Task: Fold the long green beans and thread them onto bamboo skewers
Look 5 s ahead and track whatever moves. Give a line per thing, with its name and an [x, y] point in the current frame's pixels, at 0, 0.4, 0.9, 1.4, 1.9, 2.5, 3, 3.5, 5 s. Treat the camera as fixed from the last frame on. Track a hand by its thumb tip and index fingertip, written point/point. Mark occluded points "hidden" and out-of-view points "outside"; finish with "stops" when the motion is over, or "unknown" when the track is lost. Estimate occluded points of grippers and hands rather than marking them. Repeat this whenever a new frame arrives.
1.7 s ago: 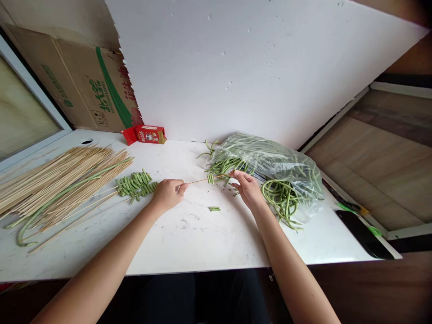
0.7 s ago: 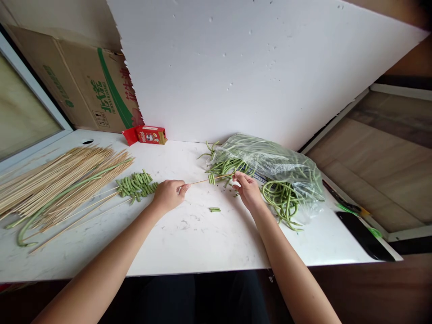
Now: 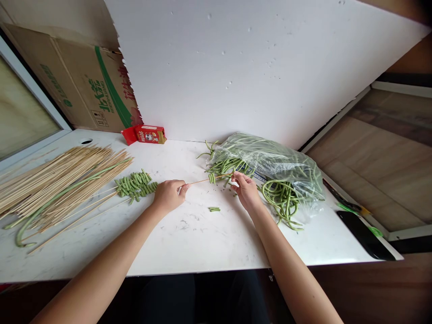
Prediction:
short green bean piece: [233, 176] [232, 176] [233, 175] [225, 180] [220, 180] [219, 177] [213, 168] [212, 169] [211, 177]
short green bean piece: [213, 208] [213, 208] [213, 208] [213, 208] [213, 208] [213, 208] [214, 210] [217, 193] [233, 177]
right hand: [235, 172]/[233, 177] [234, 172]/[233, 178] [233, 172]/[233, 178] [226, 176]/[225, 182] [222, 178]/[222, 184] [223, 176]/[221, 181] [214, 213]/[212, 209] [217, 195]/[216, 193] [237, 172]/[231, 175]

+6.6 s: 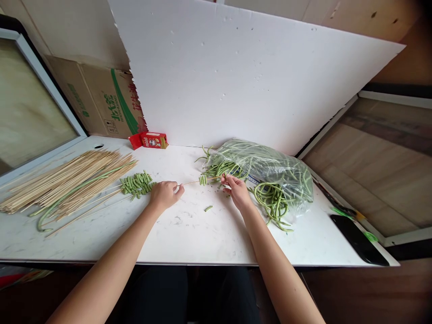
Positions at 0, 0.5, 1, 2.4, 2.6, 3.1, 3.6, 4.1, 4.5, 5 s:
short green bean piece: [223, 178] [223, 179] [223, 179] [221, 179] [221, 178] [221, 179] [214, 179] [214, 180] [213, 175] [208, 171]
right hand: [227, 174]/[222, 178] [225, 174]/[222, 179] [225, 174]/[221, 179] [225, 174]/[223, 177] [225, 174]/[223, 176] [225, 174]/[222, 176] [219, 176]/[217, 179] [216, 177]/[215, 183] [215, 177]/[214, 177] [211, 209]/[208, 210]

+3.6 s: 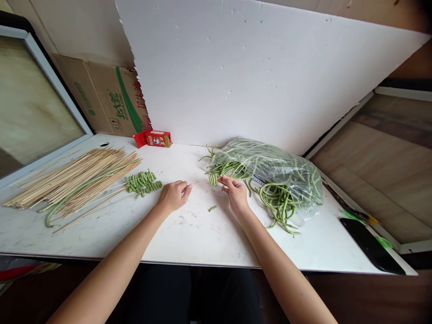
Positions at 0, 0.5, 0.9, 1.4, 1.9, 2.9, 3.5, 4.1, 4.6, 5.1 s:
bamboo skewer with bean pieces: [195, 184] [196, 184] [194, 181] [190, 178] [188, 177] [189, 181] stops
short green bean piece: [218, 179] [218, 180] [217, 175] [212, 170] [210, 170] [213, 177] [212, 177] [212, 177] hidden hidden
short green bean piece: [212, 208] [212, 208] [212, 208] [211, 210] [223, 184] [230, 175] stops
left hand: [191, 186]/[184, 194] [192, 187]/[185, 194] [190, 184]/[183, 193] [186, 181]/[179, 191] [183, 181]/[177, 191] stops
right hand: [224, 176]/[221, 179] [220, 177]/[219, 182] [220, 177]/[218, 176] [214, 209]/[211, 210] [223, 180]/[221, 180] [234, 171]/[228, 174] stops

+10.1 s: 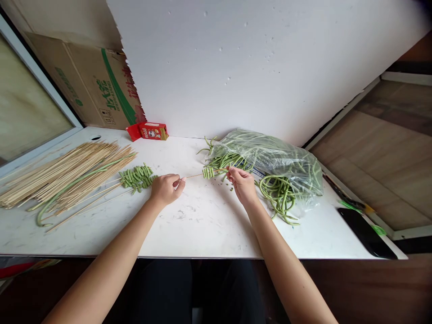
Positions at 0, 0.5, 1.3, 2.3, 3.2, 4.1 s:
bamboo skewer with bean pieces: [189, 176] [189, 176] [189, 177] [191, 177] [193, 177] [159, 195]
short green bean piece: [228, 169] [228, 170] [226, 171] [219, 174] [218, 175] [185, 178]
left hand: [184, 180]/[176, 189] [185, 180]/[175, 189] [185, 180]/[175, 189] [187, 180]/[178, 189] [188, 180]/[180, 189] [153, 201]/[149, 201]
right hand: [230, 167]/[227, 171] [229, 168]/[227, 170] [228, 169]/[226, 171] [222, 172]/[220, 176] [221, 172]/[219, 180] [243, 169]/[241, 164]

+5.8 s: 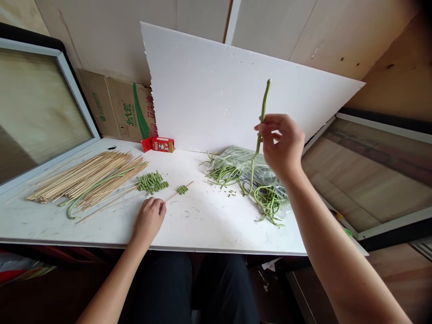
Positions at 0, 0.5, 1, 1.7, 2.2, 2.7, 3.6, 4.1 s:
long green bean: [253, 165] [284, 122] [244, 140] [222, 161] [230, 160] [221, 158] [209, 194] [186, 189]
left hand: [164, 204]/[165, 208] [163, 201]/[164, 206] [205, 203]/[204, 193] [254, 192]/[237, 176] [225, 174]/[228, 176] [206, 183]/[207, 185] [222, 196]/[221, 185] [229, 187]/[230, 190]
right hand: [264, 124]/[260, 120] [334, 46]/[336, 37] [248, 85]/[245, 89] [207, 95]/[196, 95] [287, 116]/[280, 114] [277, 155]/[276, 154] [226, 196]/[225, 191] [236, 179]/[234, 190]

